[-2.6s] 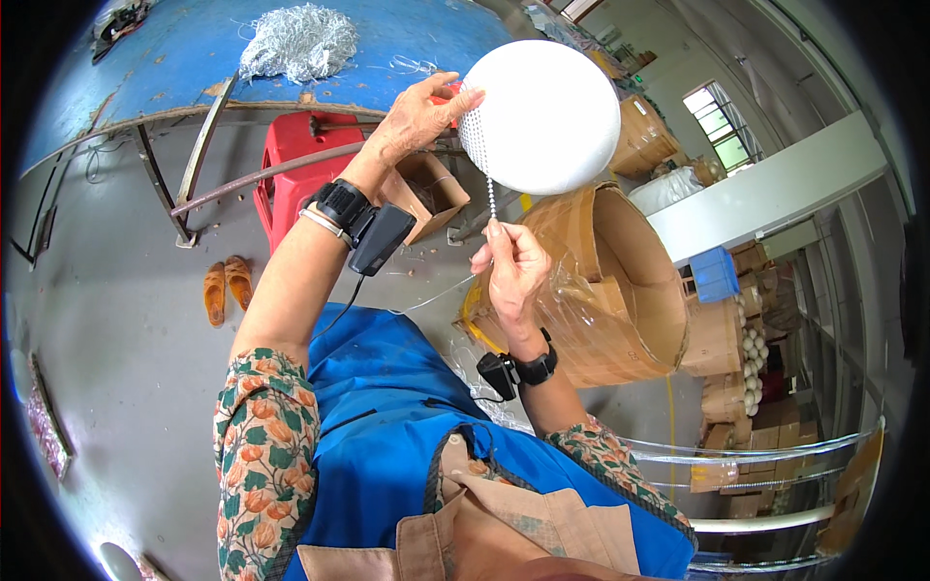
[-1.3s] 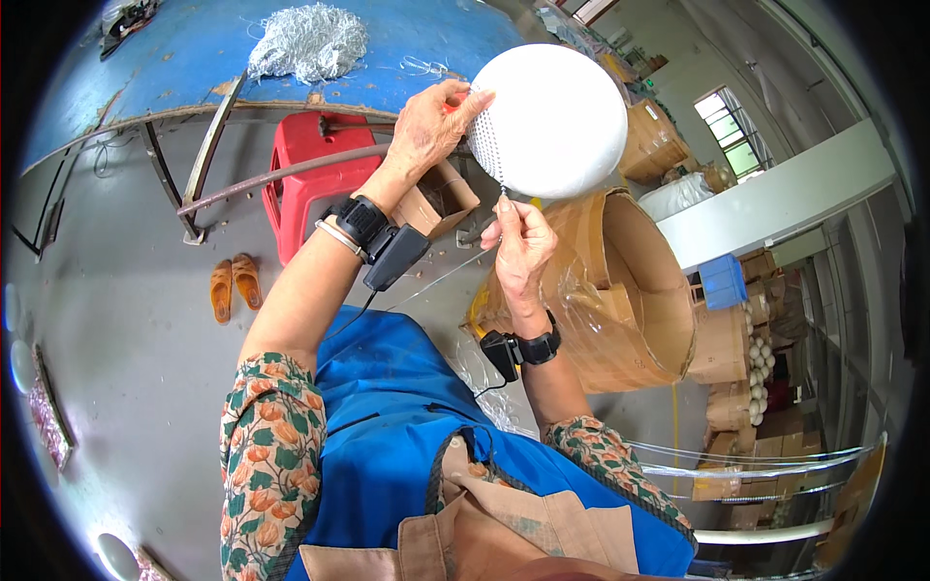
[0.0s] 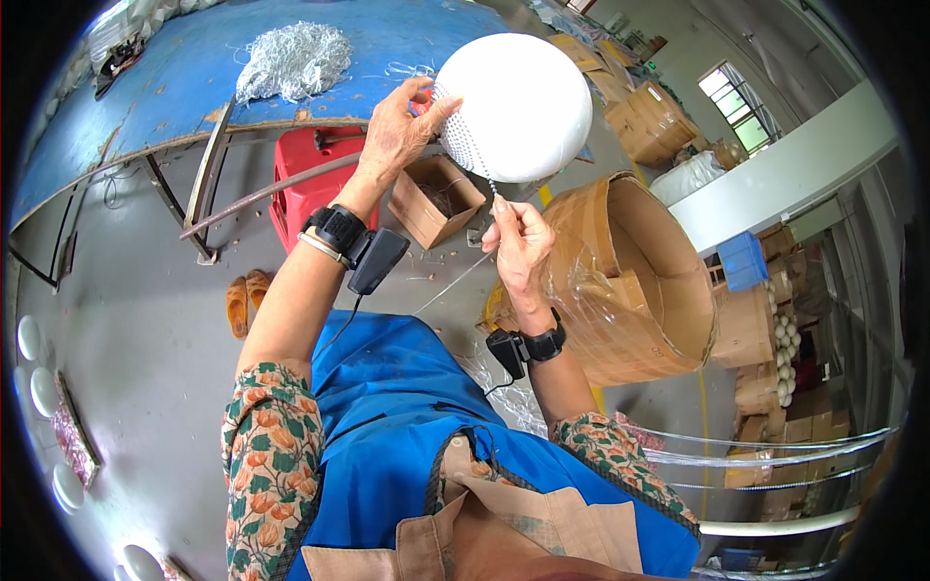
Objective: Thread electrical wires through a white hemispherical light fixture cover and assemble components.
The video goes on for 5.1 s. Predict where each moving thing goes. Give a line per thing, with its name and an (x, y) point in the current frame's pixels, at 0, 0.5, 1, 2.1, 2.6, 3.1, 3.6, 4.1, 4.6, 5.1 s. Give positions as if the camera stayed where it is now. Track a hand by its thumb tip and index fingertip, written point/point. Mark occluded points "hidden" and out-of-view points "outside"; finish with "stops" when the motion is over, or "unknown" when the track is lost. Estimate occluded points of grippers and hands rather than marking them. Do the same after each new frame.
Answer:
white foam ball: (514, 107) (514, 108) (511, 110) (514, 120) (520, 129) (522, 129) (521, 135) (522, 144) (523, 139) (523, 147)
silver bead string: (497, 198) (489, 191) (496, 201) (516, 202) (499, 202) (496, 202) (493, 221) (485, 214) (486, 219) (494, 213)
left hand: (459, 105)/(429, 87) (455, 99)/(430, 88) (475, 132)/(429, 91) (473, 110)/(428, 81) (479, 110)/(447, 92) (475, 107)/(447, 93) (483, 114)/(437, 84) (483, 114)/(459, 88) (487, 125)/(451, 85) (488, 117)/(457, 89)
right hand: (500, 203)/(492, 212) (493, 195)/(483, 206) (500, 208)/(492, 221) (520, 208)/(510, 220) (501, 206)/(492, 218) (496, 206)/(488, 218) (497, 230)/(487, 244) (488, 217)/(480, 231) (489, 227)/(480, 242) (500, 217)/(489, 230)

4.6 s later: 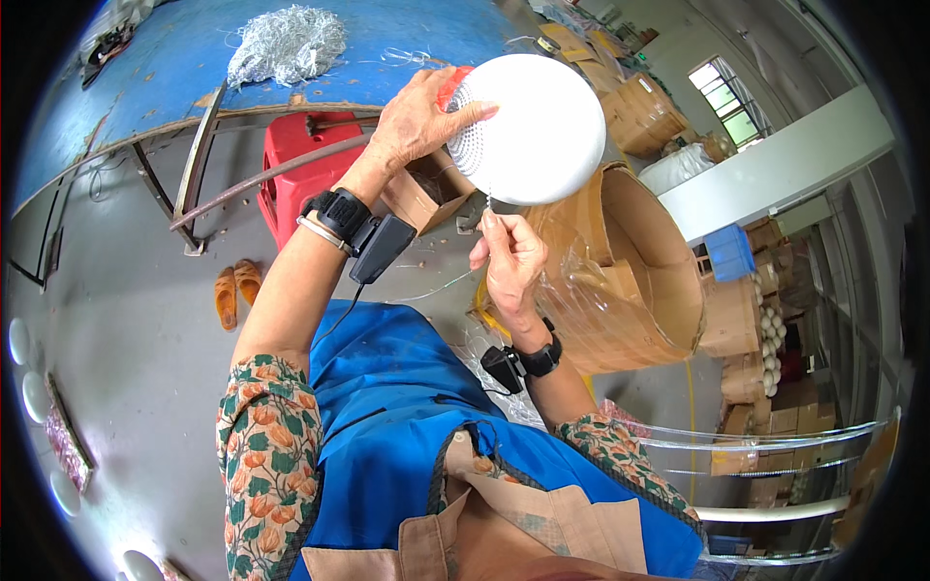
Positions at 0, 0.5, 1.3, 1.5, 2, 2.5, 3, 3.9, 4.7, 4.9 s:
white foam ball: (526, 129) (525, 137) (528, 141) (530, 133) (533, 136) (532, 133) (533, 137) (532, 128) (530, 111) (531, 113)
left hand: (493, 114)/(455, 72) (493, 106)/(460, 77) (488, 117)/(467, 98) (487, 121)/(457, 92) (491, 100)/(468, 85) (489, 102)/(462, 77) (479, 113)/(466, 92) (481, 97)/(463, 78) (474, 100)/(450, 73) (476, 98)/(454, 72)
right hand: (492, 216)/(481, 231) (503, 206)/(492, 219) (492, 196)/(482, 206) (494, 201)/(482, 210) (486, 205)/(476, 215) (482, 211)/(473, 222) (489, 201)/(479, 208) (479, 219)/(472, 229) (492, 219)/(482, 230) (493, 211)/(485, 221)

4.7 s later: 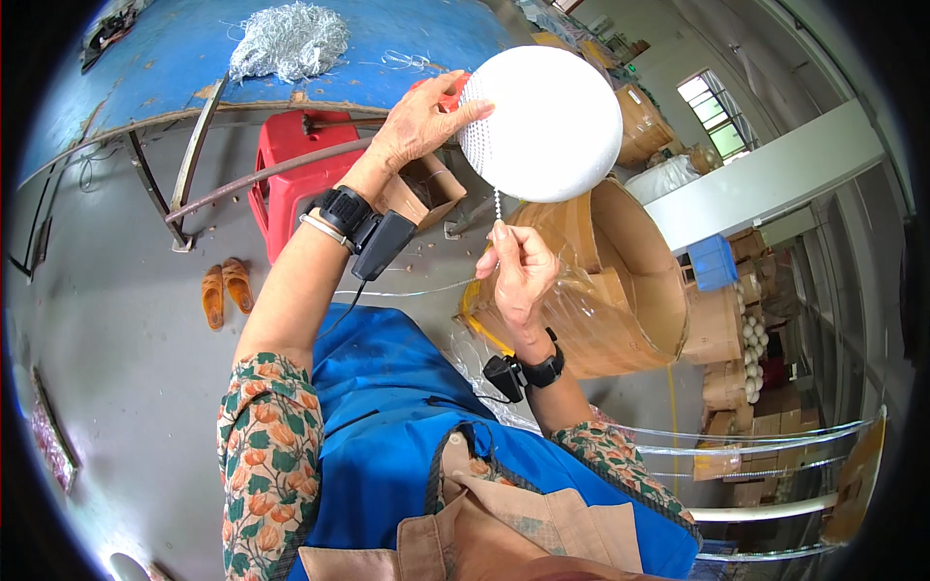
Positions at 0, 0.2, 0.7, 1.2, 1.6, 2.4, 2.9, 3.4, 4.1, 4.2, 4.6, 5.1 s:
silver bead string: (498, 218) (499, 212) (497, 197) (508, 206) (501, 198) (522, 205) (507, 189) (507, 183) (509, 192) (509, 192) (507, 186) (503, 207)
left hand: (488, 109)/(462, 80) (490, 108)/(466, 80) (483, 105)/(466, 88) (479, 97)/(451, 78) (479, 95)/(460, 73) (492, 116)/(447, 70) (490, 106)/(447, 67) (505, 143)/(458, 80) (494, 107)/(444, 70) (494, 105)/(445, 70) (504, 139)/(456, 90) (511, 133)/(452, 73)
right hand: (501, 229)/(490, 240) (502, 221)/(492, 231) (498, 203)/(488, 213) (513, 216)/(502, 228) (503, 206)/(493, 218) (527, 214)/(517, 228) (510, 197)/(502, 214) (510, 188)/(499, 202) (515, 200)/(505, 216) (514, 199)/(504, 215) (509, 193)/(499, 211) (506, 217)/(496, 234)

